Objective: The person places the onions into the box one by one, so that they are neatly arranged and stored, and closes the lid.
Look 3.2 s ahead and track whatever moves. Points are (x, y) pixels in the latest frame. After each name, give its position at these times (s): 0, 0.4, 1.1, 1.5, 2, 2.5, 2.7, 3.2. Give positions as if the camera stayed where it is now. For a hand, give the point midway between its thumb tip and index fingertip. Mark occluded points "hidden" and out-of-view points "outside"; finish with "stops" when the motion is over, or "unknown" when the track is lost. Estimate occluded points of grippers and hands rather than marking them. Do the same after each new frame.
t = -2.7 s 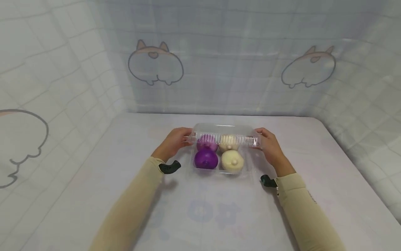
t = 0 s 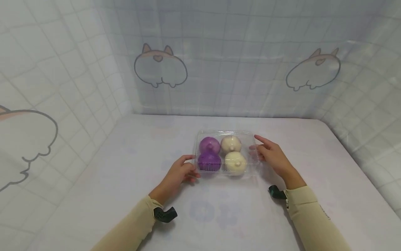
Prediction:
right hand: (251, 142) (252, 144) (252, 147) (254, 153) (256, 160) stops

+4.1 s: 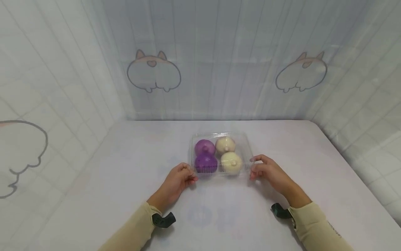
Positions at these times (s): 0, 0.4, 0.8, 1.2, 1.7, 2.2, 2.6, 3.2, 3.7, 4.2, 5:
left hand: (185, 174) (185, 175) (187, 176) (187, 176) (186, 175) (187, 173) (187, 173) (188, 173) (189, 172) (189, 171) (177, 166)

